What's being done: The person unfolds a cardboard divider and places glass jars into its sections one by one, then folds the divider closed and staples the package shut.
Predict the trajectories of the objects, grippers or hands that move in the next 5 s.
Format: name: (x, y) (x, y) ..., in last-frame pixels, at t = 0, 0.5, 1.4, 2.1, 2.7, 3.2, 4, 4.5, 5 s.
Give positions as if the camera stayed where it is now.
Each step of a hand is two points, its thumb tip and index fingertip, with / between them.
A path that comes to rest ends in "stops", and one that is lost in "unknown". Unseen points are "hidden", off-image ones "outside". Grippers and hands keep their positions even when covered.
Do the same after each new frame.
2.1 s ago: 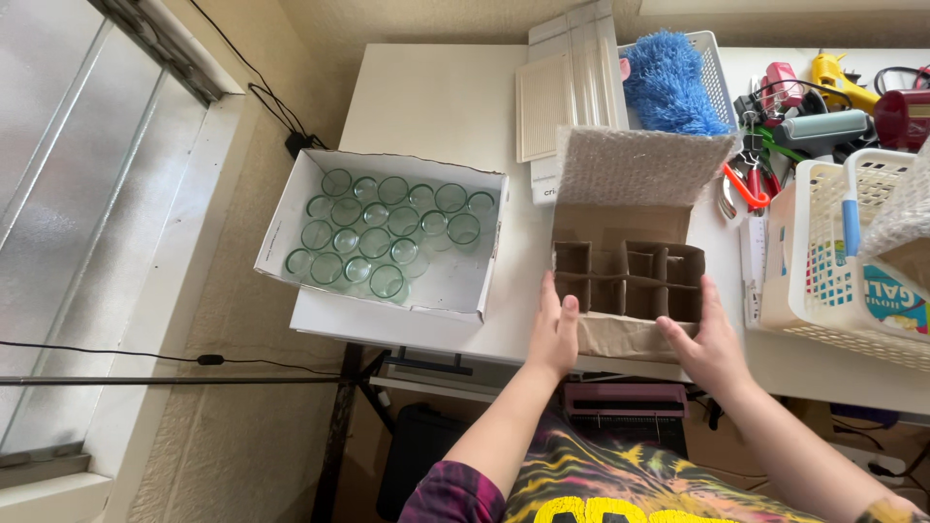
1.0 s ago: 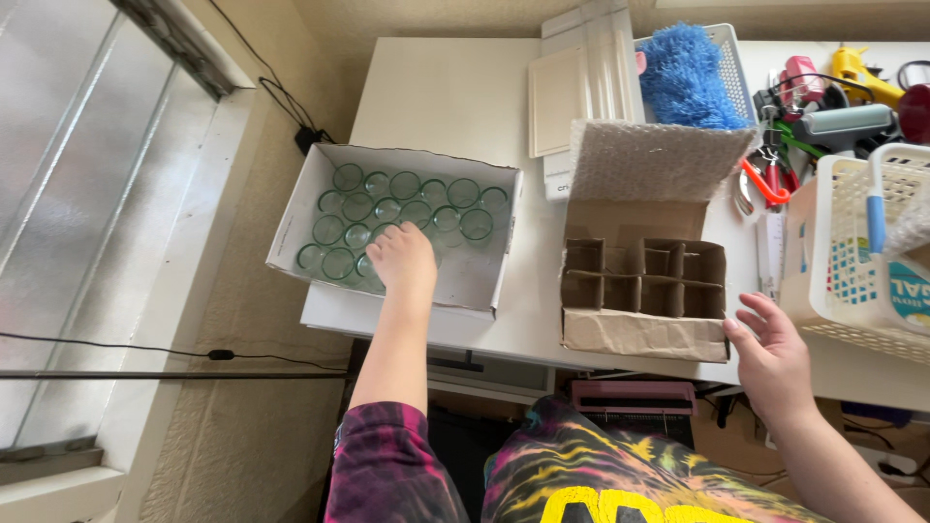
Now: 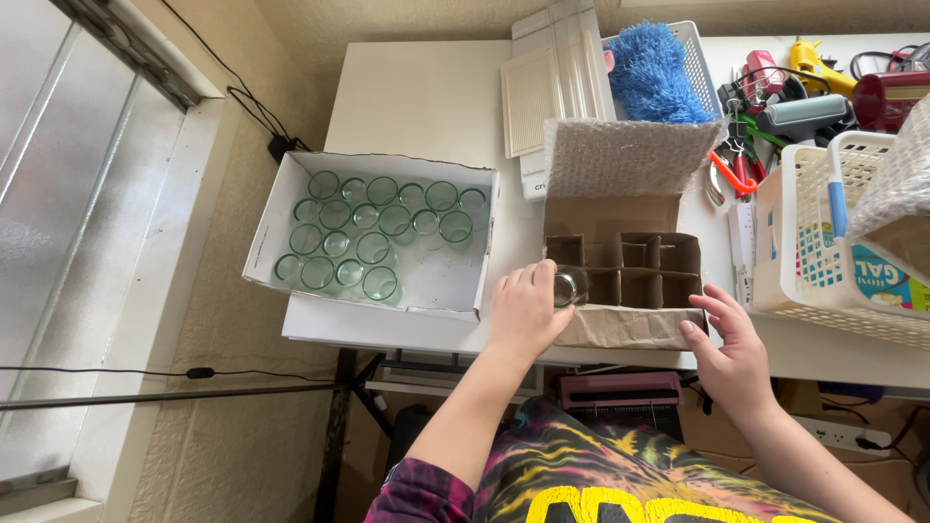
small glass jar: (565, 288) (592, 296) (561, 285) stops
small glass jar: (381, 285) (381, 285) (375, 281) (628, 299) (610, 283) (614, 284) (601, 288) stops
small glass jar: (455, 228) (455, 228) (455, 228) (455, 228) (455, 228) (455, 228) (455, 228) (449, 220) (655, 305)
left hand: (572, 307)/(550, 274) (582, 310)/(563, 289) (397, 293)/(405, 298) (606, 312)/(618, 309) (597, 341)/(572, 292) (600, 342)/(589, 296) (465, 260)/(456, 236) (457, 240)/(451, 241) (646, 316)/(648, 319)
right hand: (688, 326)/(690, 302) (601, 318)/(608, 265) (584, 317)/(589, 281) (655, 306)/(636, 272) (606, 304)/(629, 268) (610, 298)/(629, 264) (618, 327)/(615, 306) (637, 337)/(635, 326) (667, 336)/(685, 286)

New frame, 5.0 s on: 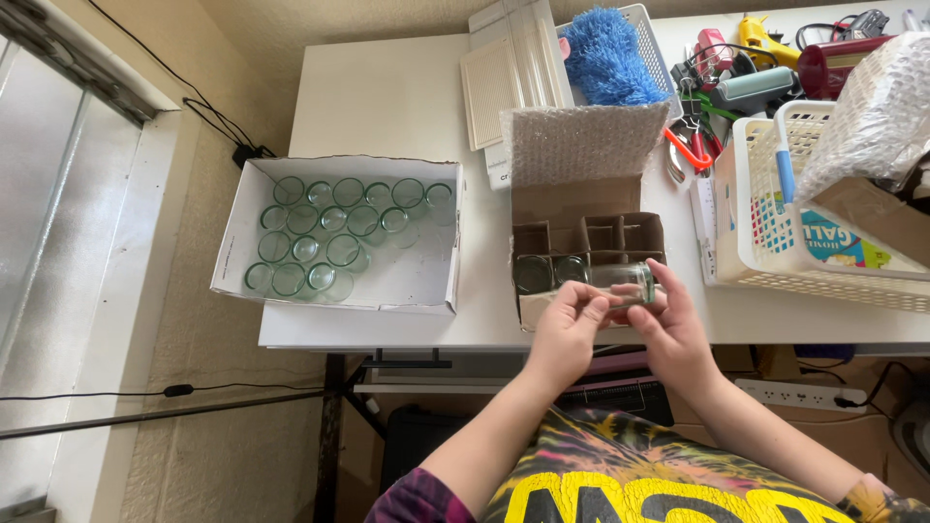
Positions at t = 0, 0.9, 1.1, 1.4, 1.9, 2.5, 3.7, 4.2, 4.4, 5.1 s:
small glass jar: (620, 283) (614, 264) (623, 263) (604, 264) stops
small glass jar: (395, 222) (395, 222) (395, 222) (395, 222) (393, 222) (390, 222) (637, 260) (642, 263) stops
left hand: (611, 295)/(613, 297) (618, 285)/(620, 278) (624, 284)/(627, 278) (611, 296)/(611, 280) (436, 241)/(429, 221) (405, 250)/(407, 241) (656, 280)/(625, 235) (649, 282)/(643, 242) (665, 281)/(640, 244) (599, 281)/(584, 247)
right hand: (635, 312)/(648, 263) (625, 300)/(636, 265) (627, 306)/(644, 264) (622, 309)/(630, 273) (617, 307)/(621, 282) (629, 315)/(628, 300) (705, 374)/(702, 359) (756, 411)/(749, 394) (770, 424)/(759, 410) (705, 408)/(694, 398)

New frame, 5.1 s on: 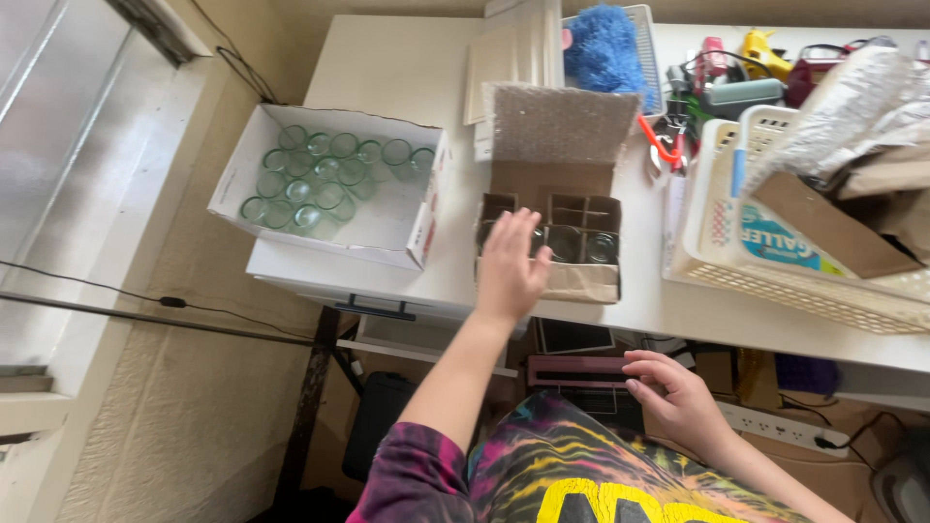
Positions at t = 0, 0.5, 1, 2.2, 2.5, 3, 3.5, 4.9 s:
small glass jar: (421, 161) (421, 161) (421, 161) (588, 279) (639, 234) (603, 220) (600, 212) (600, 212)
small glass jar: (397, 154) (397, 154) (397, 154) (397, 154) (397, 154) (397, 154) (397, 154) (579, 200)
left hand: (545, 249)/(537, 216) (412, 182)/(414, 152) (412, 183)/(416, 158) (554, 295)/(553, 252) (563, 303)/(576, 255) (557, 309)/(572, 256) (445, 184)/(444, 165) (550, 298)/(536, 224)
right hand: (631, 386)/(624, 377) (562, 319)/(559, 312) (559, 317)/(556, 310) (586, 312)/(604, 266) (631, 261)/(663, 226) (594, 235)/(616, 216) (594, 252)/(601, 239) (582, 223)/(604, 193)

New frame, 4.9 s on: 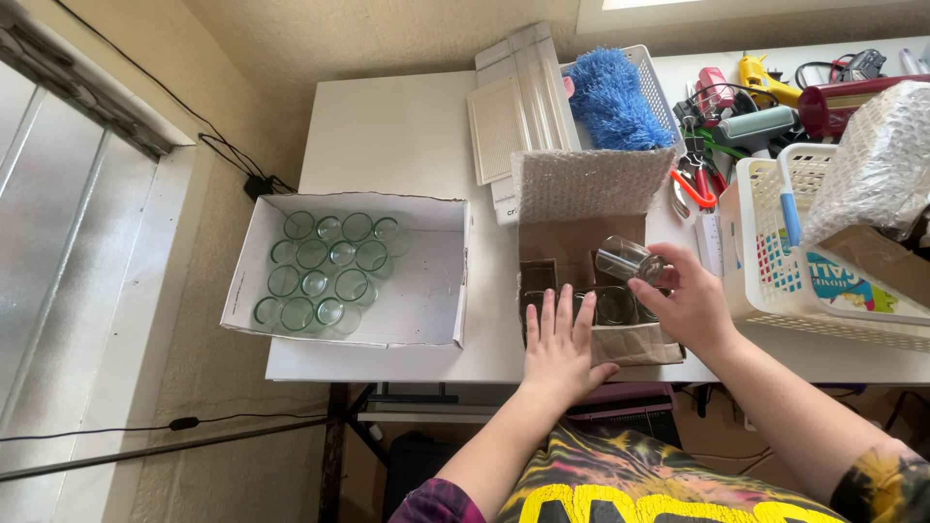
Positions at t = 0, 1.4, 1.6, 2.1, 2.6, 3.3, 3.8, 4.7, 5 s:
small glass jar: (629, 261) (608, 267) stops
small glass jar: (372, 257) (372, 257) (372, 257) (373, 255) (568, 258) (579, 272) stops
small glass jar: (387, 231) (387, 231) (387, 231) (387, 231) (387, 231) (387, 231) (389, 229) (514, 261) (535, 269)
left hand: (618, 371)/(589, 293) (602, 358)/(584, 299) (501, 278)/(483, 243) (387, 259)/(388, 261) (569, 273)/(563, 266) (593, 293)/(577, 272) (411, 249)/(397, 215) (517, 278)/(493, 245) (542, 290)/(535, 254)
right hand: (636, 285)/(655, 252) (616, 279)/(602, 246) (637, 296)/(635, 259) (677, 322)/(673, 299) (649, 334)/(641, 318) (672, 363)/(663, 346) (655, 364)/(649, 348) (647, 368)/(642, 352) (647, 371)/(640, 356)

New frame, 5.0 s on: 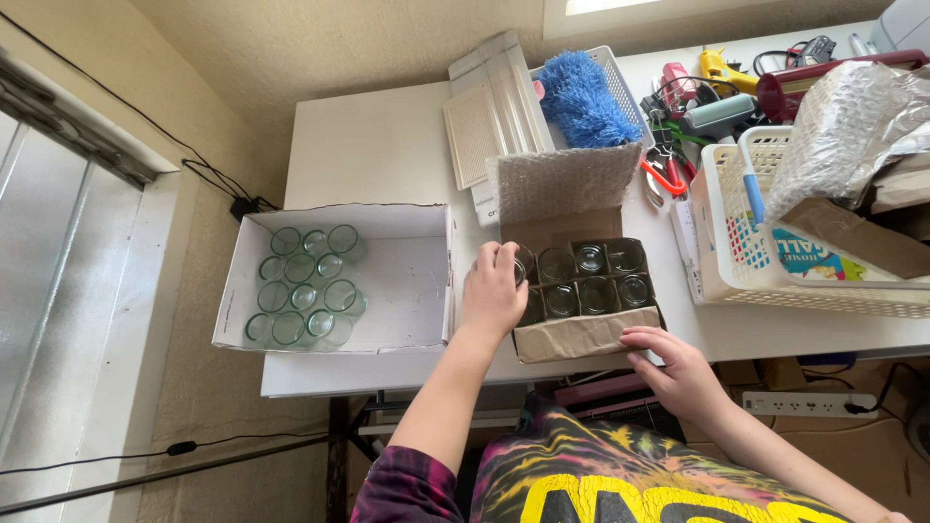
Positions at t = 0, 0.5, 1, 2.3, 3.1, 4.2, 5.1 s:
cardboard divider box with bubble-wrap lid: (575, 272) (575, 272) (575, 272) (585, 291) (575, 295) (602, 293) (604, 295)
left hand: (523, 286)/(514, 251) (523, 274)/(513, 235) (526, 278)/(528, 253) (545, 242)/(548, 247) (566, 363)/(494, 316) (584, 353)/(566, 336) (579, 369)/(605, 293)
right hand: (629, 355)/(621, 341) (629, 357)/(621, 345) (630, 362)/(622, 348) (624, 356)/(608, 349) (591, 331)/(584, 307) (611, 326)/(597, 316) (599, 347)/(595, 319)

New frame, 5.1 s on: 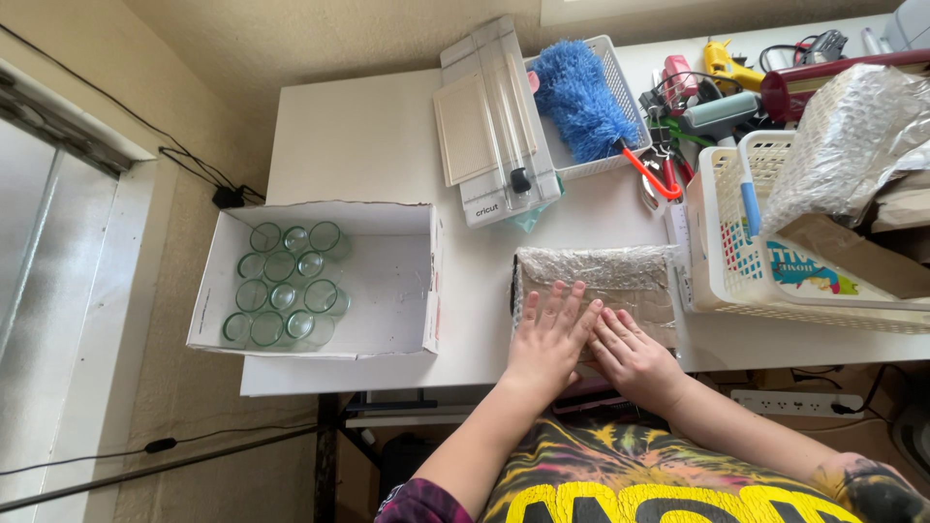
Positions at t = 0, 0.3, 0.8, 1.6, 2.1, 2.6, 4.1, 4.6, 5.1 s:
pink stapler: (679, 77) (679, 77) (679, 77) (679, 77) (679, 77) (679, 77) hidden (661, 81) outside
left hand: (568, 378)/(596, 304) (583, 371)/(589, 302) (586, 365)/(587, 301) (603, 357)/(587, 305) (551, 323)/(501, 300) (585, 379)/(584, 300) (588, 302)/(583, 295) (583, 308)/(575, 287) (599, 350)/(587, 288)
right hand: (588, 359)/(585, 330) (601, 364)/(598, 322) (617, 351)/(619, 317) (620, 292)/(654, 282) (623, 294)/(653, 287) (616, 297)/(639, 286) (654, 60)/(661, 64) (659, 87)/(675, 89) (700, 12)/(721, 3)

